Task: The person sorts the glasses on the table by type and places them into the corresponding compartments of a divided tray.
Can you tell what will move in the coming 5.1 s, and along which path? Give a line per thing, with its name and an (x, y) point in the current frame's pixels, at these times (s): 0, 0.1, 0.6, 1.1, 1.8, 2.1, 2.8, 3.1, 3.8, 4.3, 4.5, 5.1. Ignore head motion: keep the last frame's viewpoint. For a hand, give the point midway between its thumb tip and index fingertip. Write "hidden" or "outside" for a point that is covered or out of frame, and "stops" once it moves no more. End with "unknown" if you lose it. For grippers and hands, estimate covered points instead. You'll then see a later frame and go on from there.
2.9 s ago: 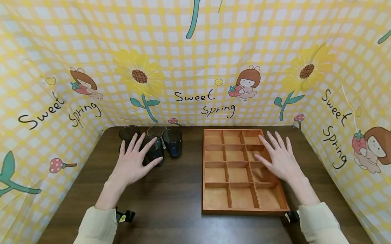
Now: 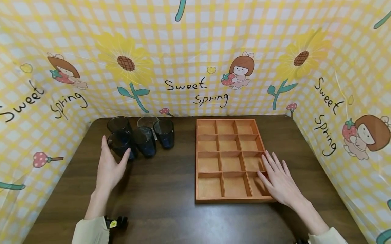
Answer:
left hand: (111, 142) (112, 142) (113, 140) (117, 142) (120, 145) (120, 145) (120, 145) (120, 145) (121, 146) (119, 148) (119, 148) (122, 146)
right hand: (252, 163) (251, 165) (248, 170) (248, 170) (248, 171) (250, 171) (254, 170) (254, 171) (253, 171) (250, 175) stops

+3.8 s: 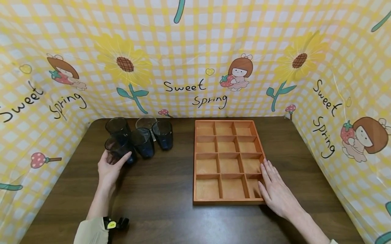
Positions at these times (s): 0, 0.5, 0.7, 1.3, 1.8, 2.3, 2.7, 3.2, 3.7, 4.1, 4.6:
dark smoky glass tumbler: (120, 150) (122, 152) (122, 153) (125, 150) (142, 148) (162, 147) (175, 144) (183, 139) (195, 132) (201, 125) (201, 122)
left hand: (119, 147) (117, 148) (118, 148) (120, 146) (135, 144) (155, 142) (169, 139) (178, 135) (191, 127) (197, 121) (194, 118)

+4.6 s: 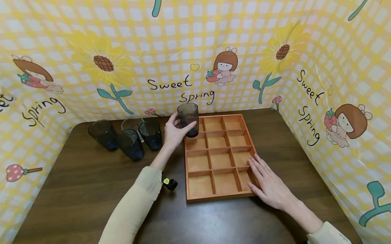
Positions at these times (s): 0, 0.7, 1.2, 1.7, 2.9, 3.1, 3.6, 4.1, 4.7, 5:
left hand: (181, 116) (186, 113) (190, 115) (188, 118) (184, 120) (182, 122) (169, 127) (122, 128) (79, 133) (80, 132)

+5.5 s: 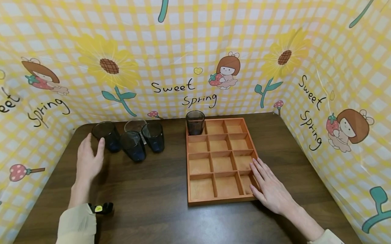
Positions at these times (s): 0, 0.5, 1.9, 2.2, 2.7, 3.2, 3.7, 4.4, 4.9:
dark smoky glass tumbler: (108, 136) (108, 136) (107, 136) (107, 135) (106, 136) (102, 142) (102, 142) (95, 140) (105, 137)
left hand: (90, 135) (90, 135) (102, 134) (103, 135) (103, 136) (99, 139) (101, 139) (93, 137) (103, 132)

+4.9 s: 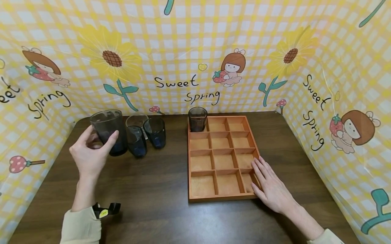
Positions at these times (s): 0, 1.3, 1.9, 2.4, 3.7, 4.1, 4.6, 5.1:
dark smoky glass tumbler: (111, 132) (185, 138) (195, 134) (198, 133) (201, 136) stops
left hand: (105, 127) (179, 133) (188, 130) (192, 128) (193, 135) stops

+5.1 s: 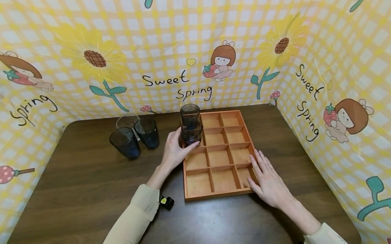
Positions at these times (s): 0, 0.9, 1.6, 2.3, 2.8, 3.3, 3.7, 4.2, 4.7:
left hand: (187, 134) (179, 138) (155, 152) (121, 150) unknown

